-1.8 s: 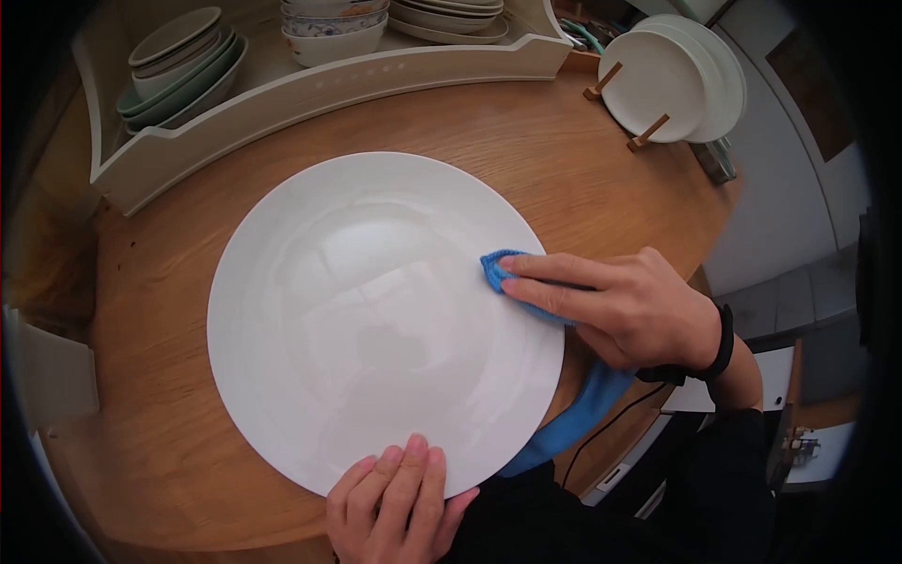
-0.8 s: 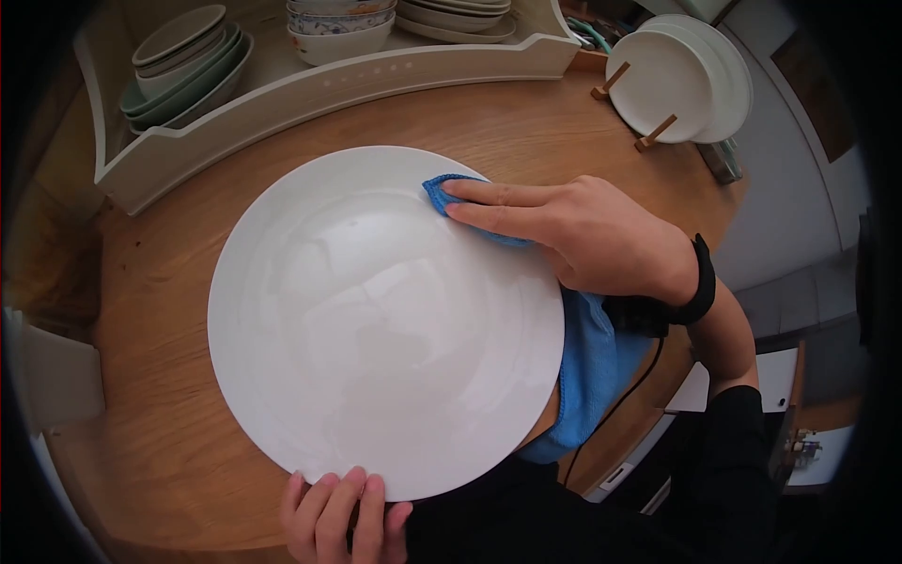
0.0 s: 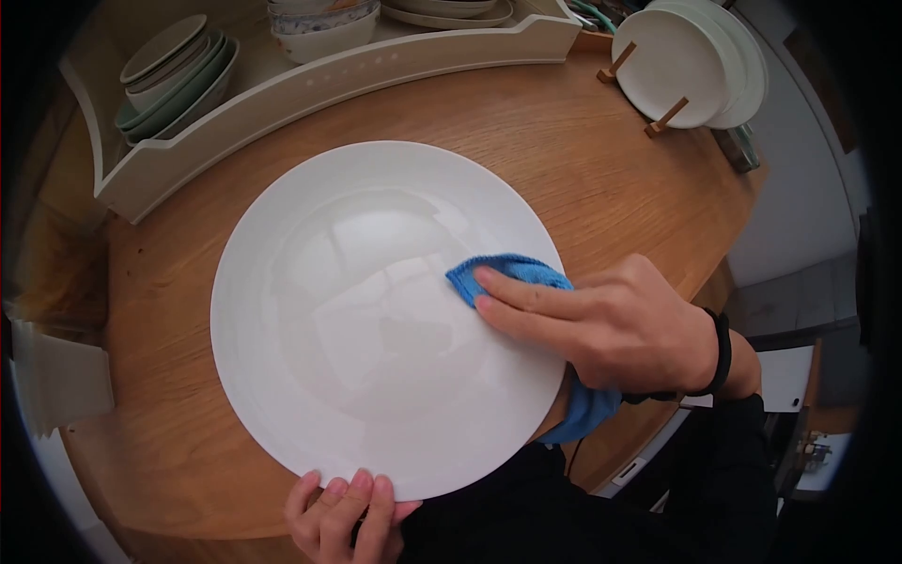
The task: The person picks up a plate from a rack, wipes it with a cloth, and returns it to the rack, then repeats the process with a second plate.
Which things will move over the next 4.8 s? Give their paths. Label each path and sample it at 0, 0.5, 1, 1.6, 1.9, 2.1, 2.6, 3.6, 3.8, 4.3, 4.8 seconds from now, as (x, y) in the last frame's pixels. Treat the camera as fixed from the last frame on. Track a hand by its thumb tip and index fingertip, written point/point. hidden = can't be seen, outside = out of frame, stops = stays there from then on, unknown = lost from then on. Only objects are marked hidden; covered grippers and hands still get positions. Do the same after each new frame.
large white plate: (389, 320) (378, 322) (361, 327) (364, 322) (369, 317) (369, 317) (366, 316) (363, 324) (360, 326) (370, 326) (372, 320)
blue cleaning cloth: (571, 352) (480, 414) (398, 432) (330, 374) (307, 328) (396, 446) (447, 390) (426, 406) (440, 399) (347, 330) (352, 442)
left hand: (409, 490)/(386, 479) (409, 496)/(386, 490) (391, 493)/(379, 477) (411, 491)/(376, 476) (408, 494)/(385, 476) (396, 493)/(389, 477) (390, 489)/(391, 477) (406, 498)/(396, 485) (402, 494)/(393, 484) (428, 496)/(395, 489) (398, 489)/(402, 495)
right hand: (559, 333)/(504, 295) (519, 459)/(456, 447) (438, 487)/(381, 461) (359, 437)/(320, 392) (327, 383)/(287, 341) (311, 333)/(275, 290) (361, 223)/(331, 201) (331, 246)/(262, 201) (341, 247)/(263, 216) (372, 390)/(301, 342) (289, 311)/(230, 261)

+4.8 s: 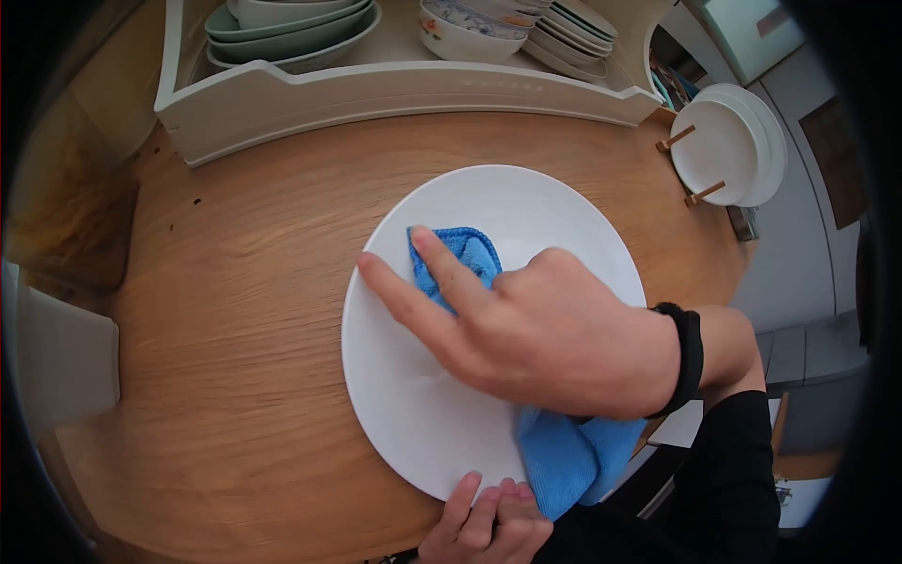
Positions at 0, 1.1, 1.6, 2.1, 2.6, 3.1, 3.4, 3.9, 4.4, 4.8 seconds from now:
large white plate: (490, 333) (491, 335) (488, 336) (485, 335) (483, 337) (481, 336) (479, 337) (473, 342) (477, 340) (492, 339)
blue cleaning cloth: (567, 440) (590, 404) (587, 417) (581, 394) (577, 393) (569, 396) (566, 390) (564, 397) (572, 398) (588, 381)
left hand: (508, 491)/(516, 496) (532, 491)/(518, 480) (537, 491)/(520, 483) (520, 489)/(519, 489) (519, 487)/(516, 490) (516, 488)/(514, 491) (515, 486)/(514, 495) (510, 481)/(514, 495) (504, 485)/(511, 495) (520, 487)/(509, 485)
right hand: (469, 319)/(405, 253) (499, 296)/(454, 249) (499, 343)/(445, 315) (470, 292)/(452, 266) (484, 276)/(452, 250) (464, 282)/(451, 264) (452, 250)/(431, 231) (448, 240)/(440, 211) (456, 215)/(455, 199) (549, 190)/(543, 175)

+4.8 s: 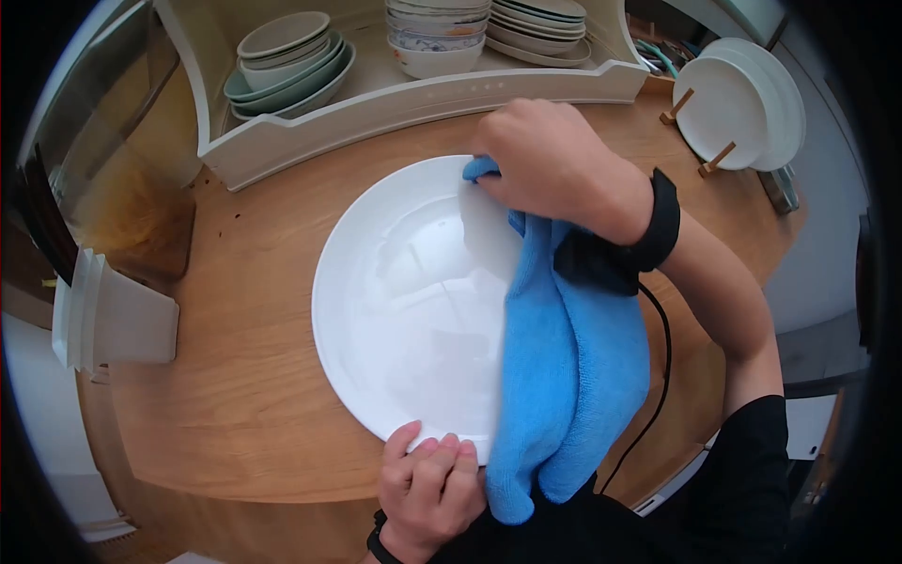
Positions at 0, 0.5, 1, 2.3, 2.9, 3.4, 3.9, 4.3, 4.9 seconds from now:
blue cleaning cloth: (564, 355) (572, 365) (536, 404) (544, 366) (484, 376) (559, 372) (606, 308) (589, 317) (527, 446)
left hand: (483, 456)/(467, 449) (490, 458)/(469, 444) (482, 460)/(472, 452) (464, 457)/(471, 448) (488, 456)/(476, 448) (491, 462)/(471, 453) (486, 467)/(485, 454) (470, 465)/(480, 462) (465, 459)/(473, 462)
right hand: (500, 172)/(498, 160) (532, 242)/(529, 235) (397, 300)/(400, 290) (439, 190)/(415, 167) (517, 416)/(514, 392) (579, 391)/(560, 367) (521, 244)/(525, 241) (510, 243)/(514, 240) (426, 401)/(393, 366)

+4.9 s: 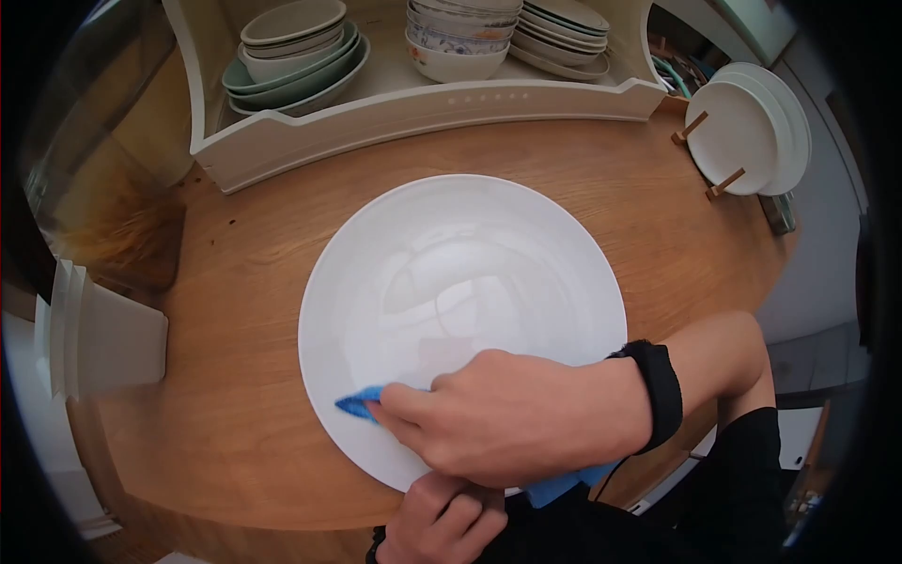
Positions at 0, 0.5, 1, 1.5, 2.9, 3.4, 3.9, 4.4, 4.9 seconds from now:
blue cleaning cloth: (552, 477) (494, 435) (637, 387) (576, 386) (633, 418) (636, 371) (546, 414) (558, 409) (550, 401)
left hand: (483, 486)/(493, 490) (486, 480)/(503, 482) (498, 484)/(507, 482) (496, 484)/(499, 490) (484, 478)/(503, 485) (482, 477)/(498, 486) (488, 476)/(495, 486) (486, 493)/(498, 499) (444, 489)/(444, 486)
right hand: (448, 433)/(412, 397) (544, 456)/(532, 428) (604, 341)/(563, 330) (462, 256)/(491, 255) (617, 377)/(584, 367) (583, 274)/(552, 269) (582, 454)/(563, 419) (592, 445)/(545, 418) (586, 442)/(557, 408)

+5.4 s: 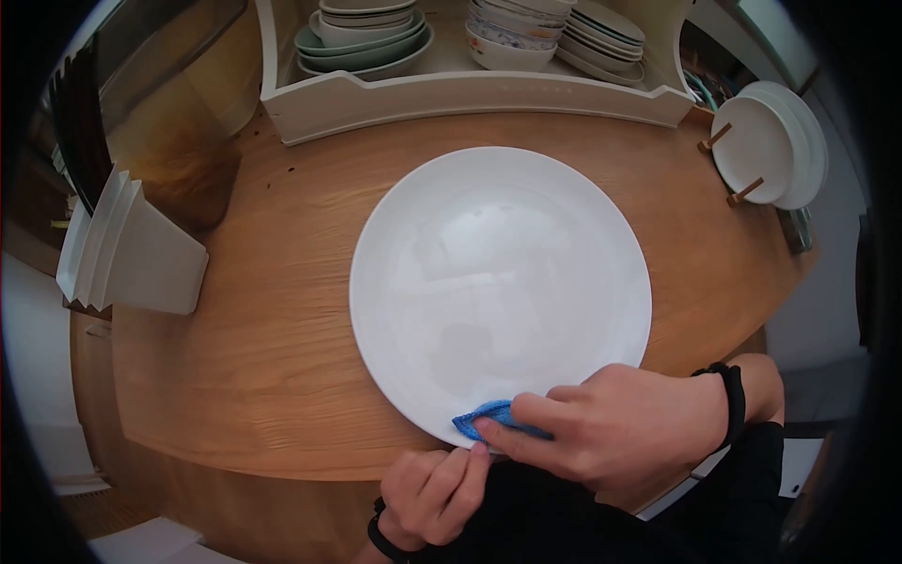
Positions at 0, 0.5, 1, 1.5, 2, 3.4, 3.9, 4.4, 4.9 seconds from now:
large white plate: (500, 299) (490, 291) (483, 290) (485, 294) (505, 296) (494, 293) (506, 297) (513, 299) (523, 306)
blue cleaning cloth: (490, 417) (412, 370) (537, 371) (581, 355) (632, 362) (574, 416) (590, 377) (584, 377) (623, 377)
left hand: (478, 457)/(478, 445) (490, 458)/(498, 452) (489, 455)/(493, 446) (493, 450)/(491, 441) (506, 448)/(495, 438) (510, 453)/(521, 441) (518, 447)/(534, 427) (514, 445)/(531, 426) (522, 438)/(537, 427)
right hand: (552, 449)/(491, 412) (476, 411)/(421, 369) (463, 243)/(404, 199) (538, 200)/(521, 159) (630, 247)/(585, 231) (427, 340)/(362, 293) (498, 242)/(461, 199) (471, 270)/(436, 259) (627, 263)/(588, 221)

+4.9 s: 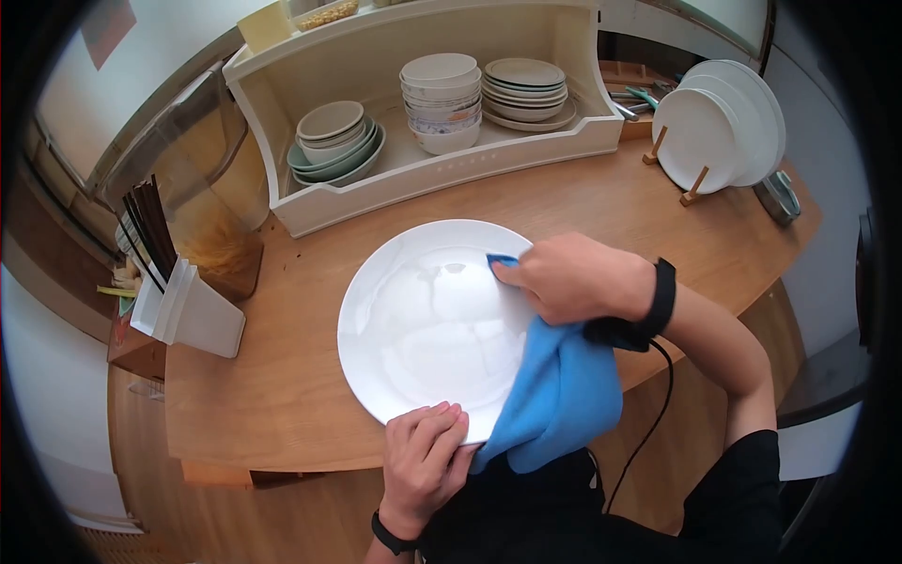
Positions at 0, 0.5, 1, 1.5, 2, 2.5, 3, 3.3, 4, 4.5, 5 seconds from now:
large white plate: (448, 331) (455, 327) (442, 326) (437, 326) (457, 329) (475, 332) (553, 402) (594, 391) (726, 290) (834, 218) (811, 160)
blue cleaning cloth: (560, 384) (518, 401) (483, 399) (518, 373) (572, 399) (595, 435) (614, 478) (627, 461) (725, 409) (794, 315) (781, 294)
left hand: (466, 435)/(466, 421) (471, 437)/(467, 417) (460, 444)/(461, 437) (460, 436)/(465, 422) (475, 437)/(471, 420) (489, 437)/(491, 421) (592, 458)/(583, 456) (629, 450)/(624, 448) (677, 447)/(693, 437) (626, 403)/(633, 393) (623, 394)/(629, 393)
right hand: (540, 286)/(506, 261) (550, 409)/(505, 375) (425, 354)/(384, 342) (457, 276)/(428, 272) (557, 346)/(539, 329) (596, 416)/(583, 407) (622, 399)/(568, 406) (631, 394)/(589, 375) (738, 346)/(720, 325) (819, 261)/(811, 258) (807, 204)/(799, 204)

